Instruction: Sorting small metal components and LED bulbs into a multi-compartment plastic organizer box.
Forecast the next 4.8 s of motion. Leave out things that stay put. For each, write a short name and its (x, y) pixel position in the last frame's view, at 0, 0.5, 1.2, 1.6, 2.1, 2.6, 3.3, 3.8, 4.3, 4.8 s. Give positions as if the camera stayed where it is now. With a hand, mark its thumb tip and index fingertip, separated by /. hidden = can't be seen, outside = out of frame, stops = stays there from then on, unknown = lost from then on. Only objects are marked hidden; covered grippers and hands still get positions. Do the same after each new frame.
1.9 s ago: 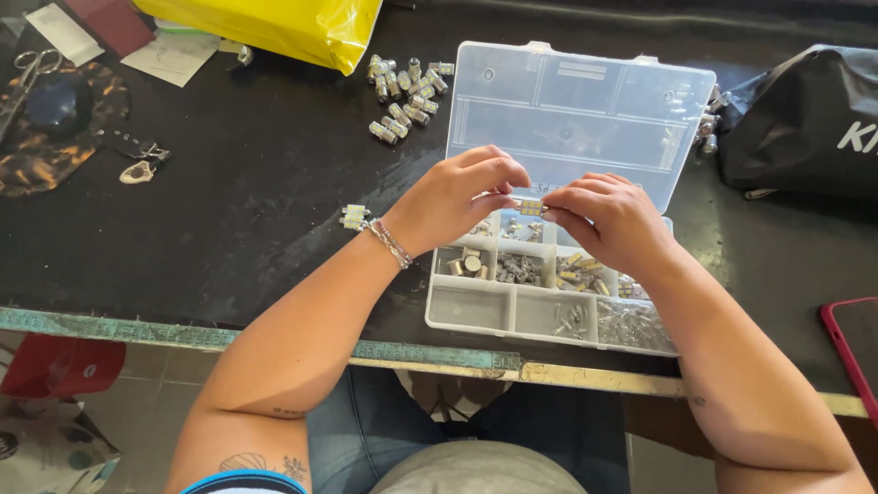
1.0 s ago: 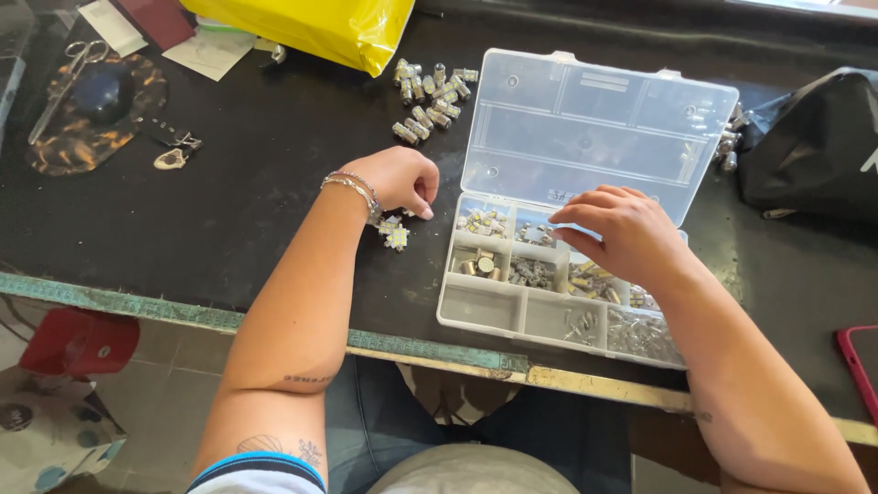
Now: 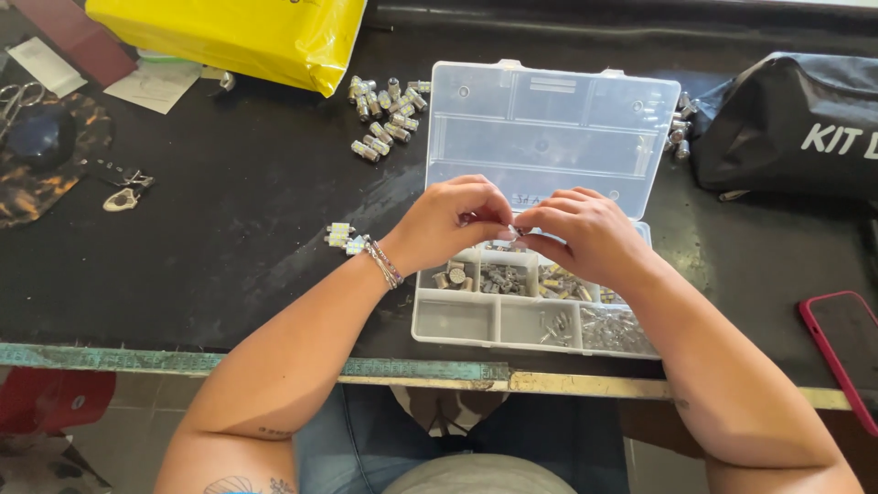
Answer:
festoon LED bulb: hidden hidden hidden (378, 245) (391, 240) (395, 225) (505, 223) (512, 235) hidden hidden
left hand: (511, 230)/(511, 218) (505, 225)/(510, 198) (363, 263)/(366, 219) (367, 267)/(376, 230) (382, 251)/(386, 232) (392, 233)/(391, 216) (505, 225)/(495, 213) (457, 190)/(444, 173) (395, 244)/(402, 220) (396, 232)/(402, 219)
right hand: (519, 239)/(521, 229) (527, 221)/(526, 217) (523, 232)/(530, 225) stops

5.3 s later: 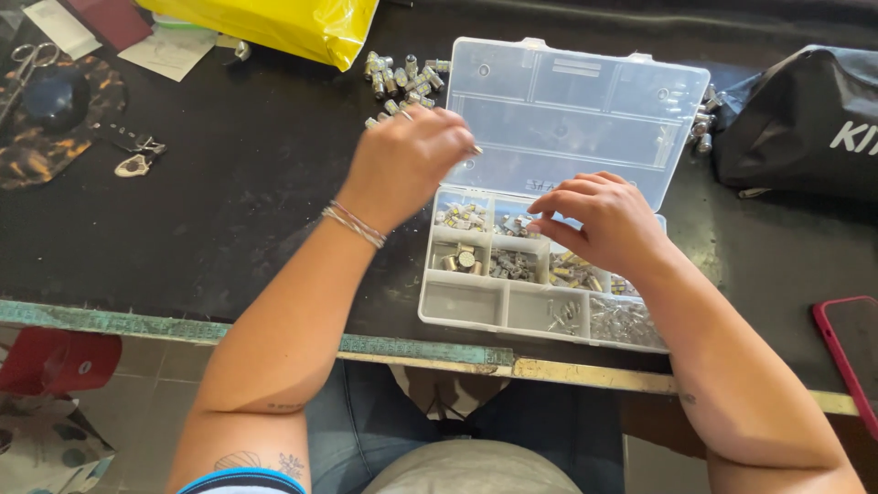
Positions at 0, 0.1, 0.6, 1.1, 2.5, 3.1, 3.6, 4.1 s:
festoon LED bulb: (469, 155) (499, 167) (532, 219) (525, 220) hidden hidden hidden hidden
left hand: (469, 148)/(469, 147) (494, 165)/(492, 164) (518, 210)/(517, 217) (510, 205)/(507, 214) (374, 214)/(392, 197) (427, 176)/(441, 154) (519, 200)/(524, 175) (521, 211)/(524, 188)

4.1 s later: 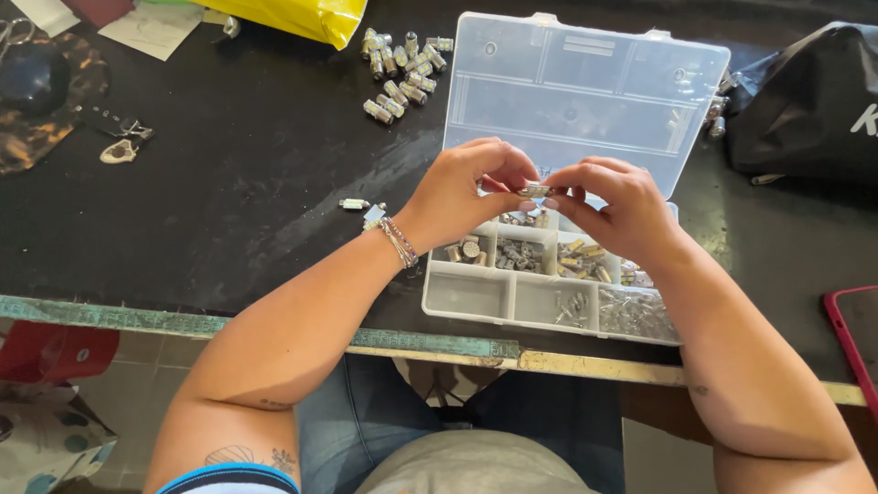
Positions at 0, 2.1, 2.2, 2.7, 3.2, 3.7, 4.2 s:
festoon LED bulb: (354, 204) (354, 204) (354, 204) (385, 174) (548, 175) (532, 180) (527, 194)
left hand: (531, 202)/(534, 177) outside (381, 278)/(417, 241) (362, 180)/(370, 177) (520, 176)/(533, 166) (520, 178)/(517, 161) (443, 144)/(433, 139)
right hand: (550, 198)/(549, 188) (539, 221)/(528, 198) (539, 221)/(528, 197) (533, 216)/(536, 196) (548, 181)/(552, 175) (548, 186)/(552, 180) (541, 192)/(546, 187)

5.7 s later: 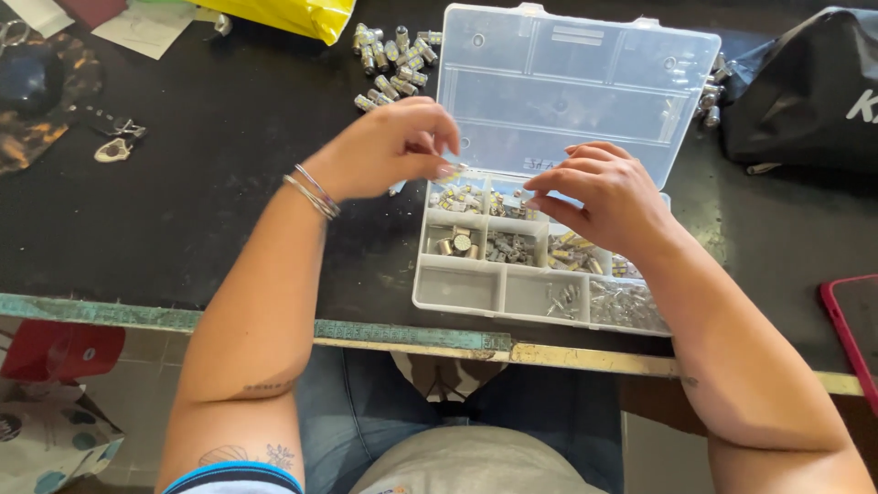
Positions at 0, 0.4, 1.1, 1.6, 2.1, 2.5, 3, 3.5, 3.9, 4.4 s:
festoon LED bulb: (451, 174) (516, 211) (520, 196) hidden hidden hidden hidden hidden hidden hidden
festoon LED bulb: (398, 187) (398, 187) (398, 187) (398, 187) (400, 170) (427, 128) (519, 186) (523, 197) (520, 198) hidden
left hand: (449, 171)/(448, 153) (513, 210)/(522, 186) (440, 129)/(419, 137) (406, 170)/(400, 162) (399, 187)/(400, 167) (426, 143)/(427, 125) (516, 197)/(517, 177) (516, 204)/(513, 191) (489, 161)/(487, 149) (387, 61)/(389, 50)
right hand: (531, 197)/(535, 190) (522, 217)/(526, 205) (535, 197)/(539, 190) (537, 192)/(539, 186) (536, 193)/(538, 186) (534, 195)/(538, 187) (526, 208)/(534, 195) (531, 205)/(534, 197) (532, 205)/(535, 197) (532, 218)/(523, 207)

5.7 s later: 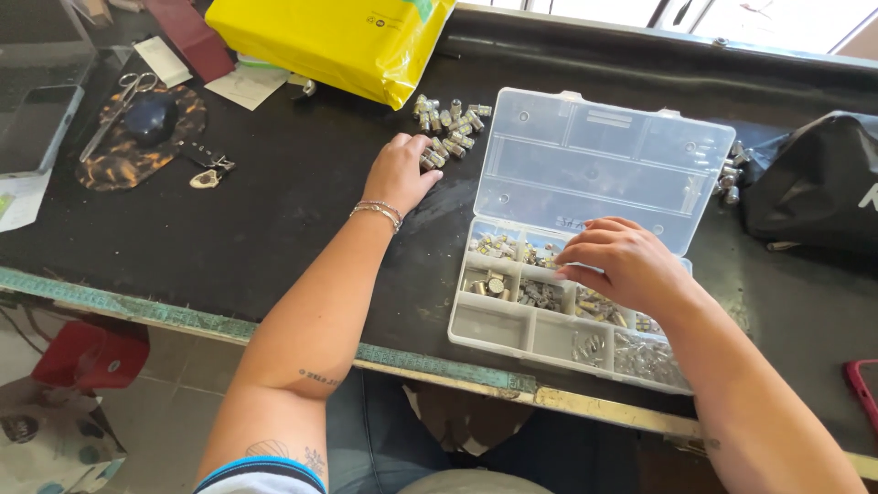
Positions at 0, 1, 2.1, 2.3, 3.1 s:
left hand: (437, 176)/(430, 145) (434, 171)/(426, 141) (454, 151)/(448, 102) (452, 153)/(455, 104) (457, 150)/(473, 114)

